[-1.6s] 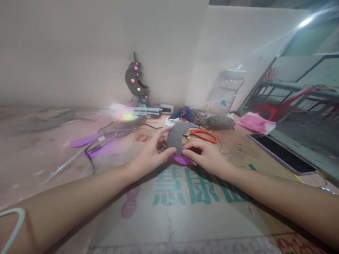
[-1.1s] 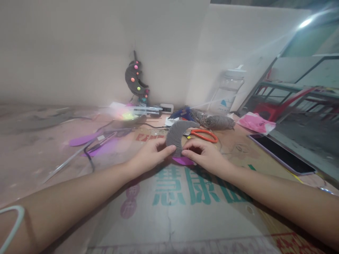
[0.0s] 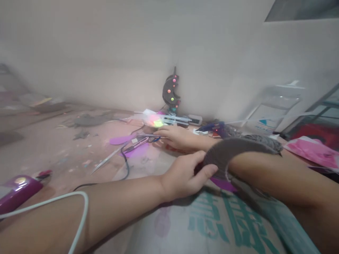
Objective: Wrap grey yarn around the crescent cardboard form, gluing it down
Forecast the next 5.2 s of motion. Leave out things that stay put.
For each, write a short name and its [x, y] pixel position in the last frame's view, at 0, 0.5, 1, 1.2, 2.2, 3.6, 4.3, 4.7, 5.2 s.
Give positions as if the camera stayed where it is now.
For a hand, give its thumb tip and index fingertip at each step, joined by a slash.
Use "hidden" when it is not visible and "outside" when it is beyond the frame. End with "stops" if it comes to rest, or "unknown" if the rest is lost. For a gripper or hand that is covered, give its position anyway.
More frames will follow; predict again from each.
purple crescent form wrapped in grey yarn: [218, 159] [211, 154] [204, 145] [202, 145] [205, 150] stops
small metal thread snips: [137, 145] [143, 139] [230, 140] [231, 143] [234, 172] [222, 167] stops
left hand: [215, 167]/[213, 167] [210, 158]/[210, 160] [208, 152]/[205, 157] [207, 151]/[203, 155] [208, 156]/[204, 162] [207, 156]/[203, 161] [208, 156]/[204, 160] [209, 157]/[205, 161] [210, 158]/[206, 162]
right hand: [162, 141]/[153, 138] [148, 138]/[148, 141] [233, 146]/[224, 137] [240, 150]/[229, 147] [233, 176]/[221, 156] [228, 170]/[218, 161] [230, 170]/[220, 159] [226, 172]/[217, 161] [226, 172]/[217, 163]

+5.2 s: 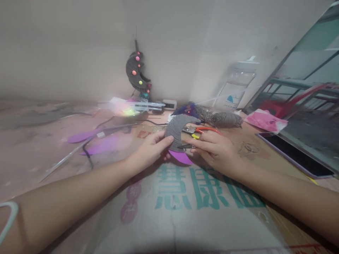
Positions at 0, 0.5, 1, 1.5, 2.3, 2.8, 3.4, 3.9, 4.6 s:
left hand: [177, 139]/[175, 143] [175, 136]/[173, 142] [174, 137]/[173, 144] [174, 136]/[173, 143] [177, 138]/[174, 144] [178, 138]/[176, 144] [180, 145]/[178, 147] [179, 143]/[177, 145] [174, 139]/[172, 142]
right hand: [193, 149]/[185, 143] [195, 147]/[188, 138] [194, 148]/[187, 140] [193, 148]/[186, 141] [195, 145]/[188, 136] stops

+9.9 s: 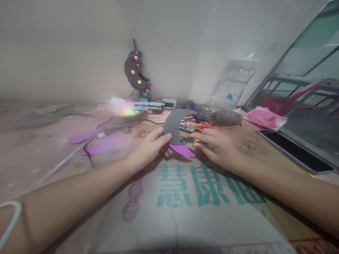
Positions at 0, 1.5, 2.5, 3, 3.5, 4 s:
small metal thread snips: [189, 140] [188, 141] [189, 142] [194, 136] [197, 133] [200, 140]
left hand: [172, 136]/[172, 140] [175, 135]/[173, 139] [175, 136]/[173, 140] [174, 135]/[172, 139] [178, 139]/[176, 142] [179, 141]/[177, 144]
right hand: [195, 144]/[188, 137] [193, 145]/[187, 137] [192, 145]/[186, 139] [197, 139]/[191, 131] [193, 140]/[192, 134] [192, 140]/[194, 149]

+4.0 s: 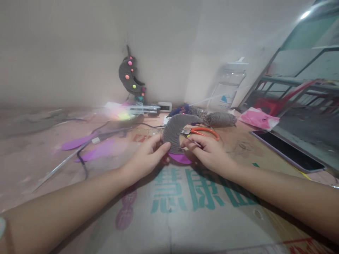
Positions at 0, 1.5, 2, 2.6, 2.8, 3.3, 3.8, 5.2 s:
small metal thread snips: [194, 143] [186, 143] stops
right hand: [186, 143]/[189, 152] [188, 145]/[181, 140] [188, 144]/[181, 141] [188, 148]/[182, 140] [188, 147]/[182, 141] [187, 147]/[182, 141] [188, 147]/[182, 142] [190, 146]/[183, 139]

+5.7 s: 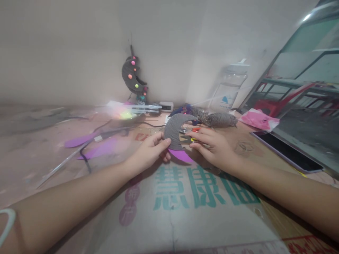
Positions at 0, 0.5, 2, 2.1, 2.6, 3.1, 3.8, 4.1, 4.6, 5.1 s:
small metal thread snips: [191, 137] [187, 142] [195, 140] [194, 146] [197, 143] [187, 144] stops
left hand: [174, 140]/[171, 144] [176, 142]/[173, 145] [178, 145]/[175, 145] [178, 146]/[175, 145] [179, 147]/[175, 152] [176, 141]/[173, 145] [176, 142]/[172, 148] stops
right hand: [192, 144]/[186, 136] [191, 144]/[185, 138] [184, 145]/[188, 149] [182, 150]/[188, 153] [187, 144]/[189, 149] [192, 146]/[185, 139] stops

